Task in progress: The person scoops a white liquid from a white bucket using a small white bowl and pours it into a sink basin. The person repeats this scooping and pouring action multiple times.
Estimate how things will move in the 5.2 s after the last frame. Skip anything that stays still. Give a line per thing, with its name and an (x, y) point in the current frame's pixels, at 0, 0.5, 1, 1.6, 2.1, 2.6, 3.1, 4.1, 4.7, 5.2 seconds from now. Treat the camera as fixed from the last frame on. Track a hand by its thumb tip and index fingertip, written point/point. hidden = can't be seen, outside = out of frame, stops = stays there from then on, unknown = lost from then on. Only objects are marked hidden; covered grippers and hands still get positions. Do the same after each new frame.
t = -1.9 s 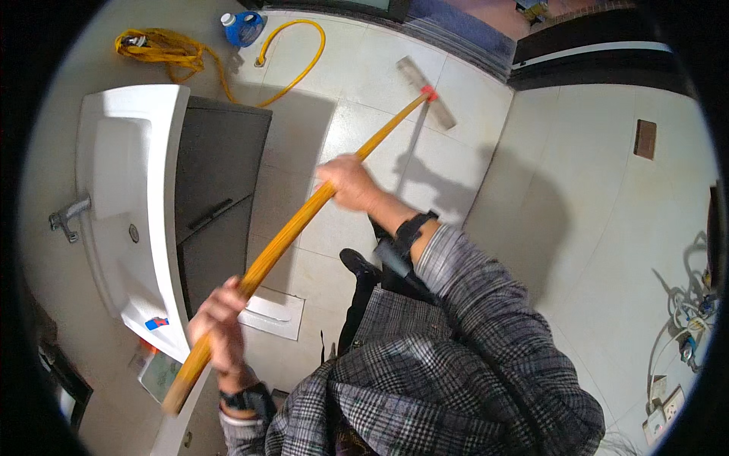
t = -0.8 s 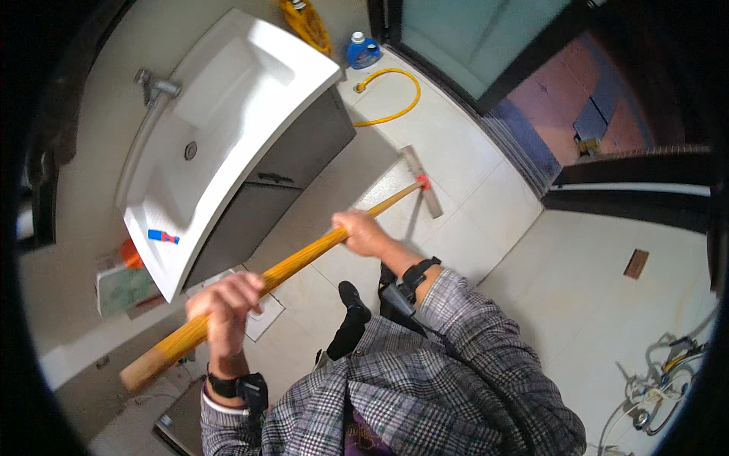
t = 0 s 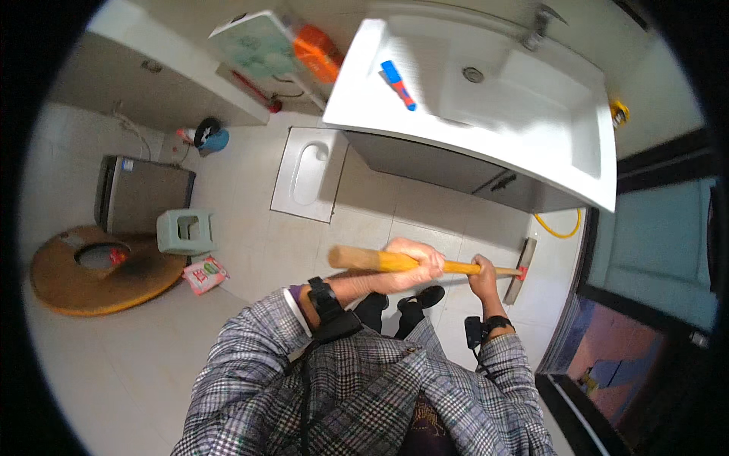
wooden-handled floor squeegee mop: (453, 268) (335, 229) (333, 238) (368, 241) (421, 268) (437, 288) (479, 311) (526, 355) (532, 361) (544, 351)
left hand: (439, 271)/(431, 276) (262, 217)/(260, 239) (270, 243)/(271, 255) (303, 235)/(310, 245) (378, 259)/(376, 264) (415, 297)/(401, 293) (465, 330)/(445, 313) (560, 405)/(543, 371) (560, 389)/(545, 370) (580, 390)/(562, 375)
right hand: (466, 267)/(472, 265) (369, 235)/(374, 229) (365, 237)/(368, 228) (401, 242)/(405, 239) (443, 272)/(448, 270) (444, 284)/(451, 290) (464, 296)/(468, 295) (508, 314)/(505, 324) (517, 328)/(513, 339) (525, 313)/(521, 324)

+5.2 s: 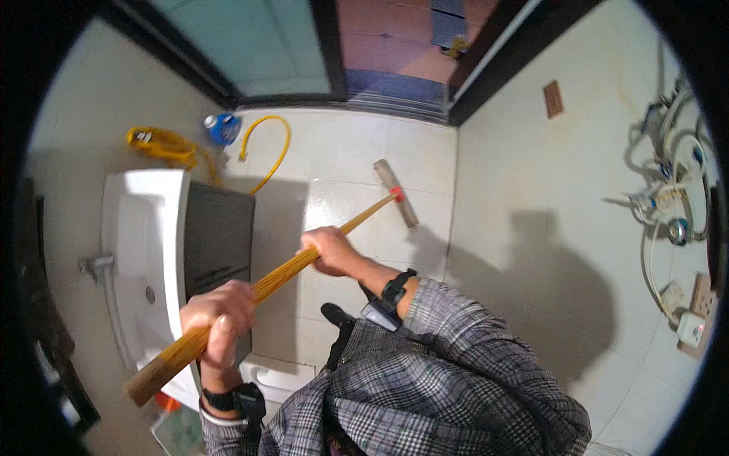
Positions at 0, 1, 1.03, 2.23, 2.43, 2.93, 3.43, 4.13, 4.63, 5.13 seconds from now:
wooden-handled floor squeegee mop: (298, 261) (257, 309) (256, 310) (283, 302) (296, 300) (300, 299) (279, 298) (207, 321) (179, 335) (187, 302)
left hand: (230, 322)/(236, 337) (198, 371)/(201, 381) (196, 372)/(199, 381) (222, 367)/(224, 373) (235, 366)/(235, 373) (240, 361)/(240, 364) (226, 350)/(226, 355) (142, 361)/(159, 370) (109, 357)/(128, 353) (112, 381)/(108, 370)
right hand: (298, 252)/(313, 250) (265, 299)/(278, 292) (264, 300)/(276, 293) (297, 292)/(303, 287) (312, 287)/(316, 283) (313, 287)/(315, 282) (295, 284)/(299, 281) (235, 299)/(237, 292) (212, 318)/(222, 306) (200, 319)/(205, 307)

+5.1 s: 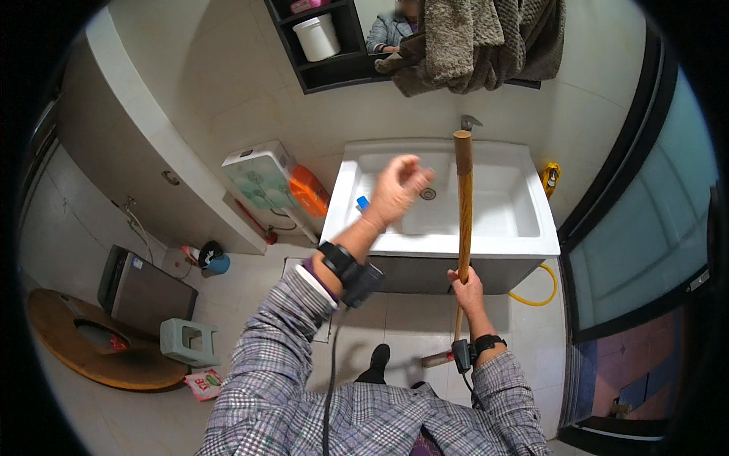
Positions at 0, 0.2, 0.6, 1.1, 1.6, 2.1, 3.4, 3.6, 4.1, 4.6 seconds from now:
wooden-handled floor squeegee mop: (464, 258) (459, 245) (452, 225) (448, 210) (472, 211) (460, 184) (347, 141) stops
white plastic tub: (318, 39) (318, 39) (318, 39) (318, 39) (318, 39) (318, 39) (324, 38) (323, 39) (317, 74) (361, 150)
round white tub lid: (313, 22) (313, 22) (313, 22) (313, 22) (313, 22) (313, 22) (321, 21) (320, 21) (317, 54) (352, 114)
left hand: (432, 176)/(416, 159) (364, 110)/(347, 106) (388, 115)/(387, 109) (429, 172)/(435, 169) (445, 189)/(450, 176) (414, 151)/(417, 138) (334, 44)/(318, 35) (336, 46)/(314, 37) (341, 97)/(316, 66) (377, 178)/(368, 133)
right hand: (450, 271)/(458, 274) (451, 264)/(456, 263) (449, 242)/(458, 240) (441, 223)/(459, 215) (464, 223)/(473, 228) (467, 196)/(487, 193) (325, 38)/(347, 32) (324, 38)/(345, 32) (318, 84)/(351, 40) (354, 155)/(364, 123)

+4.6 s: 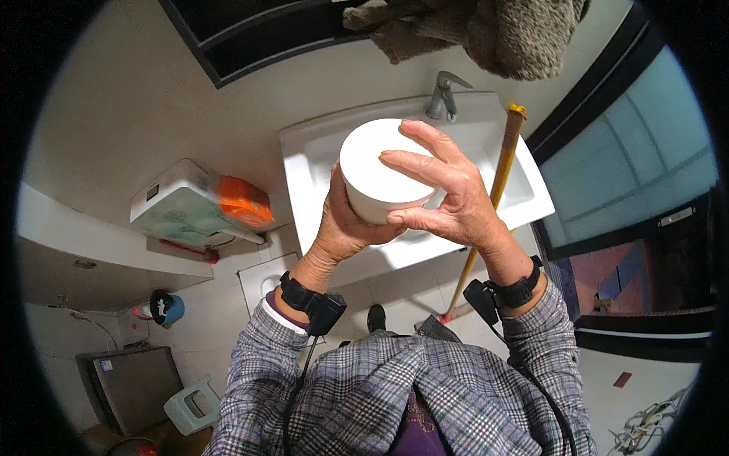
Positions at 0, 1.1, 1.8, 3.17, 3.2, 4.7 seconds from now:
white plastic tub: (382, 199) (527, 312) (551, 326) (493, 317) (487, 316) (387, 242)
round white tub lid: (390, 161) (563, 314) (612, 331) (552, 296) (551, 291) (468, 186)
left hand: (408, 230)/(367, 152) (522, 340)/(530, 266) (517, 355)/(548, 288) (475, 356)/(475, 286) (471, 355)/(467, 288) (403, 278)/(378, 238)
right hand: (390, 224)/(390, 157) (527, 330)/(553, 276) (601, 341)/(602, 283) (569, 284)/(550, 282) (568, 278)/(549, 277) (470, 181)/(472, 191)

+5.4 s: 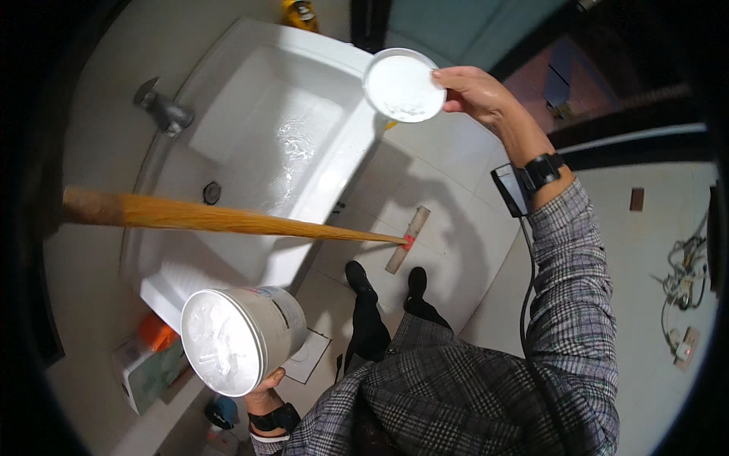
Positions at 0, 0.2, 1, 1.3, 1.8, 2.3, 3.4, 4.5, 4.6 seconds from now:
white plastic tub: (241, 336) (260, 334) (371, 297) (341, 318) (298, 328) (279, 328) (403, 247) (342, 282) (315, 295)
round white tub lid: (404, 85) (511, 131) (547, 177) (406, 81) (307, 102) (277, 152) (477, 137) (370, 109) (341, 117)
left hand: (282, 356)/(235, 319) (302, 360)/(254, 317) (395, 347)/(365, 289) (370, 364)/(334, 306) (325, 364)/(283, 310) (305, 358)/(264, 309) (423, 297)/(388, 236) (382, 332)/(330, 266) (359, 341)/(304, 283)
right hand: (432, 76)/(426, 84) (534, 133)/(529, 138) (564, 187)/(558, 188) (437, 75)/(430, 77) (305, 93)/(317, 88) (278, 133)/(293, 138) (486, 135)/(490, 140) (406, 97)/(396, 106) (378, 104)/(371, 113)

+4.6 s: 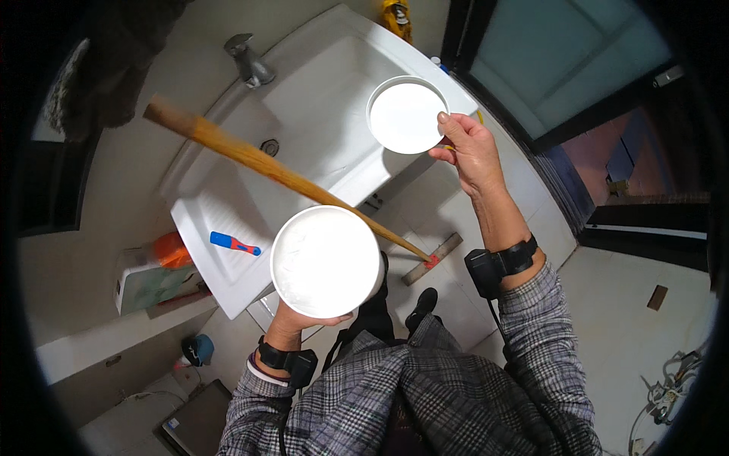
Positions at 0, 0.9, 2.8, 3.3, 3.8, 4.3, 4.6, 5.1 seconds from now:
white plastic tub: (327, 262) (263, 178) (334, 110) (376, 80) (347, 89) (326, 103) (321, 100) (306, 174)
round white tub lid: (407, 115) (355, 116) (487, 114) (536, 95) (431, 86) (408, 100) (386, 99) (474, 116)
left hand: (348, 320)/(322, 247) (296, 208)/(256, 179) (340, 159)/(335, 104) (380, 122)/(365, 78) (362, 120)/(336, 85) (340, 132)/(308, 97) (327, 135)/(299, 96) (329, 202)/(293, 164)
right hand: (442, 114)/(435, 121) (367, 106)/(375, 115) (498, 109)/(506, 119) (551, 102)/(547, 108) (436, 81)/(446, 84) (418, 90)/(428, 95) (405, 92)/(410, 100) (503, 110)/(499, 116)

